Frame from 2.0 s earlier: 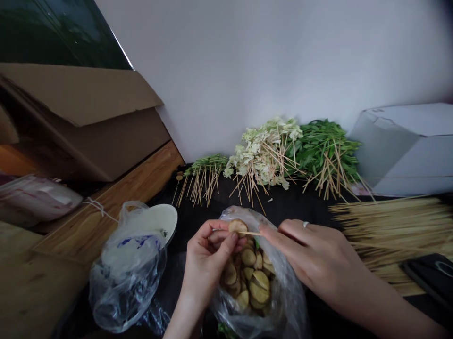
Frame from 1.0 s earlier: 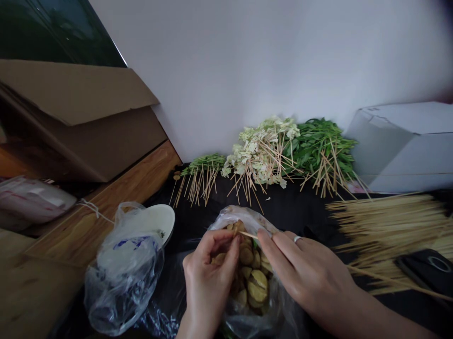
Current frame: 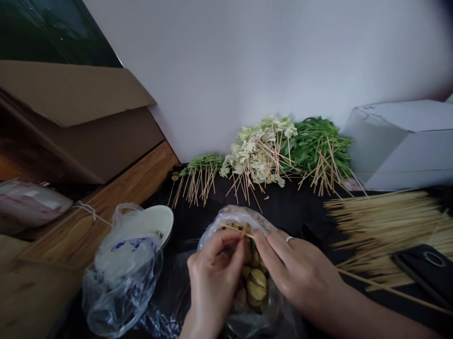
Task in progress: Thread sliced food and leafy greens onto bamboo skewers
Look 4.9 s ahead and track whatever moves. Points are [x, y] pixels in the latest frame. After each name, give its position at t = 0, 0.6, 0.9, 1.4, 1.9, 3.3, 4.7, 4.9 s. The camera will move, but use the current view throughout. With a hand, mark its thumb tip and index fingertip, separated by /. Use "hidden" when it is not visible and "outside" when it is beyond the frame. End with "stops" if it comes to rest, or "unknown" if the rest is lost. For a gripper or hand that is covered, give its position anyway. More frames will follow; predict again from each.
bamboo skewer: [315, 261] [317, 245] [318, 245] [312, 244] [310, 245] [317, 239] [313, 249] [314, 249]
potato slice: [245, 232] [257, 219] [256, 219] [255, 225] [253, 226] [258, 217] [251, 227] [251, 228]
potato slice: hidden hidden hidden [226, 224] [220, 219] [251, 216] [242, 228] [243, 229]
left hand: [240, 239]/[240, 238] [239, 260]/[240, 249] [241, 256]/[242, 257] [227, 230]/[222, 223] [222, 225]/[214, 223] [238, 242]/[236, 244] [229, 228]/[221, 225] [230, 232]/[224, 228]
right hand: [270, 252]/[257, 235] [280, 232]/[267, 227] [282, 232]/[267, 228] [276, 240]/[262, 228] [277, 239]/[261, 230] [279, 229]/[267, 223] [271, 238]/[258, 230] [272, 240]/[259, 235]

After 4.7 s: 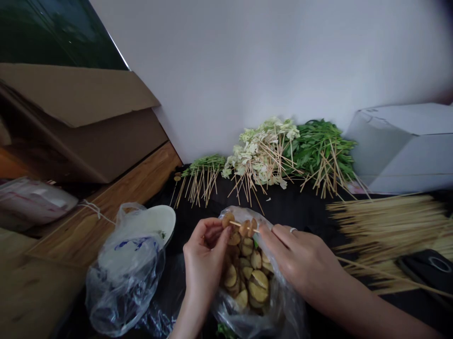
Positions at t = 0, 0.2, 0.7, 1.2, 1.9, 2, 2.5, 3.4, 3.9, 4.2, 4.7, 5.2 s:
bamboo skewer: [315, 250] [316, 251] [317, 240] [317, 238] [319, 235] [318, 234] [314, 246] [316, 251] [316, 251] [315, 254] [316, 236] [317, 237]
potato slice: [253, 228] [253, 229] [258, 216] [259, 216] [261, 214] [261, 213] [255, 225] [254, 228] [252, 229] [251, 230] [260, 213] [260, 213]
potato slice: [244, 229] [245, 230] [252, 215] [252, 216] [254, 213] [254, 212] [248, 225] [247, 229] [247, 229] [245, 230] [253, 213] [253, 213]
potato slice: [227, 219] [230, 223] [246, 213] [247, 214] [249, 211] [249, 210] [242, 224] [241, 226] [241, 227] [239, 228] [247, 211] [247, 211]
potato slice: hidden hidden hidden hidden hidden hidden [222, 217] [227, 220] [229, 219] [232, 223] [238, 208] [238, 208]
left hand: [231, 229]/[224, 226] [232, 232]/[226, 229] [226, 232]/[225, 225] [237, 246]/[243, 239] [249, 254]/[251, 256] [239, 242]/[244, 242] [219, 221]/[217, 219] [227, 229]/[223, 224] [227, 231]/[224, 226] [227, 234]/[227, 227] [236, 242]/[239, 239] [265, 267]/[272, 253]
right hand: [273, 239]/[260, 231] [274, 242]/[261, 236] [280, 230]/[267, 226] [278, 228]/[268, 223] [281, 225]/[269, 220] [284, 225]/[270, 219] [276, 236]/[265, 235] [274, 242]/[261, 234] [270, 243]/[259, 234] [270, 242]/[258, 236] [279, 230]/[267, 218] [279, 228]/[268, 220]

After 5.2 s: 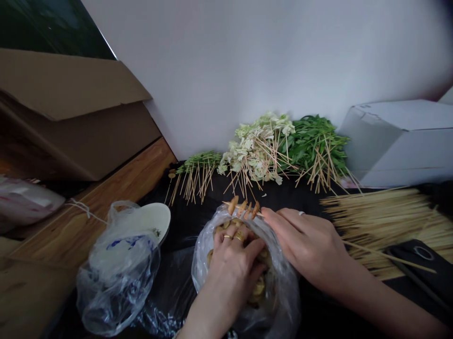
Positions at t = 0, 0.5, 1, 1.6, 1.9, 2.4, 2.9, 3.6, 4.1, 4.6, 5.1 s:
bamboo skewer: [311, 231] [312, 229] [309, 229] [309, 230] [309, 230] [305, 238] [304, 240] [307, 233] [308, 234] [306, 238] [305, 238]
potato slice: [256, 209] [257, 208] [256, 210] [255, 211] [255, 211] [247, 222] [247, 223] [253, 213] [251, 215] [249, 220] [248, 221]
potato slice: [248, 209] [250, 208] [249, 210] [248, 211] [248, 211] [240, 223] [240, 223] [247, 213] [245, 215] [242, 221] [242, 222]
potato slice: [242, 207] [244, 206] [243, 209] [242, 209] [242, 209] [234, 221] [233, 222] [242, 212] [240, 214] [237, 220] [237, 221]
potato slice: [233, 204] [235, 203] [233, 206] [233, 206] [232, 206] [226, 217] [225, 218] [237, 211] [236, 214] [233, 219] [233, 220]
potato slice: hidden hidden hidden hidden [220, 233] [211, 214] [216, 218] [233, 212] [231, 214] [228, 220] [228, 220]
left hand: [260, 262]/[267, 247] [220, 238]/[225, 238] [213, 255]/[221, 255] [223, 260]/[233, 245] [223, 235]/[224, 236] [216, 220]/[205, 218] [222, 226]/[215, 223] [224, 235]/[224, 223] [223, 249]/[226, 250] [217, 223]/[212, 216] [215, 218]/[209, 218]
right hand: [274, 224]/[263, 215] [277, 224]/[264, 213] [276, 224]/[264, 215] [275, 224]/[262, 215] [275, 225]/[263, 215] [265, 237]/[254, 225] [262, 237]/[253, 226] [269, 228]/[258, 218] [269, 227]/[258, 222] [266, 234]/[255, 223] [262, 235]/[254, 224]

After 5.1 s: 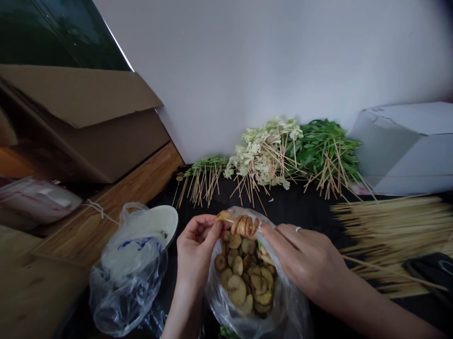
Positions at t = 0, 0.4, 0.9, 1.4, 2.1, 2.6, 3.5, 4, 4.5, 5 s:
bamboo skewer: [315, 247] [316, 249] [316, 243] [322, 244] [306, 248] [308, 250] [244, 189] [249, 180] [254, 175] [260, 161]
potato slice: [255, 227] [255, 228] [258, 220] [260, 220] [253, 227] [254, 229] [224, 177] [231, 170] [233, 167] [233, 149]
potato slice: [249, 227] [249, 228] [252, 220] [254, 218] [248, 227] [249, 229] hidden hidden hidden hidden
potato slice: [244, 226] [244, 227] [247, 218] [249, 217] [242, 226] [243, 228] hidden hidden hidden hidden
potato slice: [235, 225] [236, 225] [238, 217] [240, 216] [233, 225] [235, 226] hidden hidden hidden hidden
potato slice: [224, 217] [231, 219] [233, 212] [235, 211] [229, 221] [230, 223] hidden hidden hidden hidden
left hand: [222, 222]/[216, 222] [231, 229]/[225, 227] [241, 250]/[243, 244] [240, 245]/[242, 246] [221, 224]/[214, 223] [225, 230]/[223, 227] [219, 174]/[221, 176] [211, 151]/[223, 153] [201, 155]/[222, 152] [252, 180]/[219, 140]
right hand: [270, 242]/[262, 230] [269, 242]/[261, 231] [275, 235]/[266, 226] [277, 234]/[266, 224] [268, 242]/[260, 231] [269, 243]/[260, 236] [273, 201]/[272, 211] [270, 200]/[269, 211] [277, 199]/[275, 205] [276, 196]/[271, 205]

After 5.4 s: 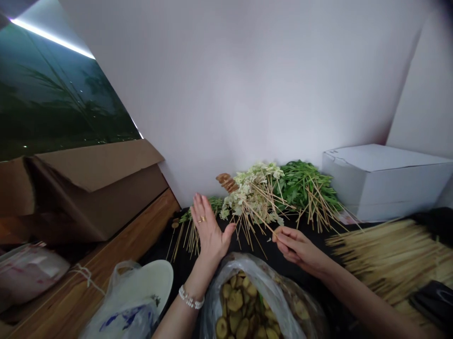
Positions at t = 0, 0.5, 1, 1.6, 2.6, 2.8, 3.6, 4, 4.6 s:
bamboo skewer: [253, 209] [249, 213] [200, 201] [170, 233] [174, 242] [174, 242] [174, 242] [174, 242] hidden
clear plastic bag of potato slices: [256, 304] [256, 304] [256, 304] [256, 304] [256, 304] [256, 304] [259, 331] outside [259, 314]
potato slice: [234, 188] [233, 192] [194, 183] hidden hidden hidden hidden hidden hidden
left hand: [237, 221]/[208, 195] [239, 216]/[243, 214] [216, 205]/[218, 205] [178, 225]/[173, 223] [202, 234]/[202, 231] [216, 300]/[219, 269] [214, 301]/[211, 257] unknown
right hand: [275, 234]/[275, 244] [272, 239]/[271, 248] [269, 241]/[266, 250] [269, 246]/[269, 257] [270, 242]/[269, 253] [286, 257]/[276, 249] [258, 261]/[264, 270] [248, 289]/[239, 266] [346, 284]/[335, 278]

